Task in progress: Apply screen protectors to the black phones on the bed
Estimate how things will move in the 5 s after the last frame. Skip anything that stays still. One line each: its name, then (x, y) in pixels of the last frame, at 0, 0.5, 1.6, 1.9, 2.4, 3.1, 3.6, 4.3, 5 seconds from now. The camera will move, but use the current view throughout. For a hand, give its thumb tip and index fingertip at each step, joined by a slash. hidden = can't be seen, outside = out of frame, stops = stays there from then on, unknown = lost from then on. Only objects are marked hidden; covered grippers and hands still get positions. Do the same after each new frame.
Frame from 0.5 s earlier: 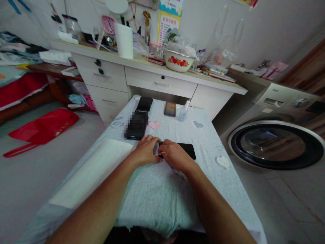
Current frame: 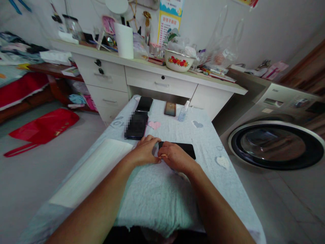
right hand: (163, 155)/(161, 161) (166, 156)/(163, 162) (167, 152)/(162, 154) (166, 155)/(161, 158) (163, 149)/(159, 151) (160, 151)/(155, 155) (161, 150)/(156, 153) (162, 155)/(157, 158) (162, 148)/(158, 149)

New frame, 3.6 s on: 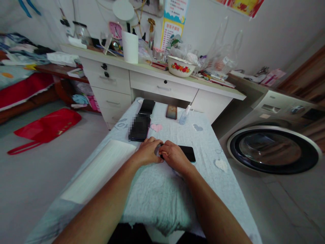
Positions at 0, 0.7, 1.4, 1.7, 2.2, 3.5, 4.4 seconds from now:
right hand: (163, 152)/(159, 155) (164, 157)/(159, 159) (164, 150)/(160, 151) (165, 150)/(161, 152) (164, 157)/(162, 161) (165, 153)/(162, 156) (165, 153)/(161, 156)

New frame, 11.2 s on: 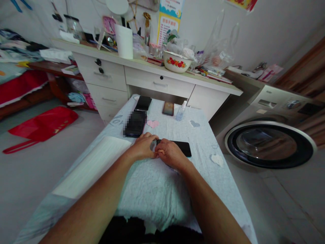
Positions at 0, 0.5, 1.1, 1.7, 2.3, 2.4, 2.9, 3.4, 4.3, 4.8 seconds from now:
right hand: (160, 152)/(155, 154) (163, 146)/(160, 148) (168, 140)/(166, 141) (160, 148)/(157, 149) (167, 151)/(164, 154) (166, 151)/(162, 154) (165, 151)/(163, 153) (163, 151)/(160, 152) (168, 150)/(167, 151) (166, 148)/(163, 150)

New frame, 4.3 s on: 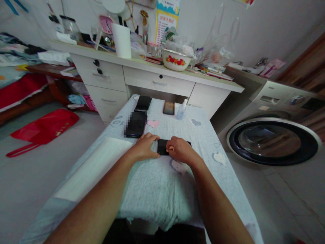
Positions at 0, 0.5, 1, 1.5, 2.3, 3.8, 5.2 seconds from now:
right hand: (170, 150)/(168, 151) (167, 148)/(165, 150) (163, 150)/(160, 152) (163, 150)/(160, 152) (161, 151)/(157, 153) (160, 142)/(158, 141) (170, 140)/(168, 141)

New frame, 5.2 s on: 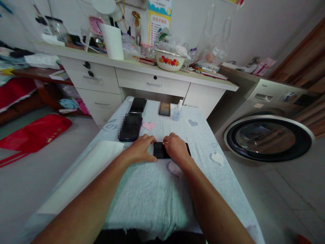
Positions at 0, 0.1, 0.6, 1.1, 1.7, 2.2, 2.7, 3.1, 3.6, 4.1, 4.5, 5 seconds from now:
right hand: (165, 142)/(164, 144) (168, 142)/(167, 144) (178, 143)/(177, 144) (179, 142)/(179, 144) (185, 144)/(183, 145) (187, 147)/(185, 148) (188, 151)/(187, 152) (189, 154)/(188, 156) (184, 155)/(183, 158) (172, 157)/(170, 160) (164, 156)/(162, 159) (169, 149)/(168, 150)

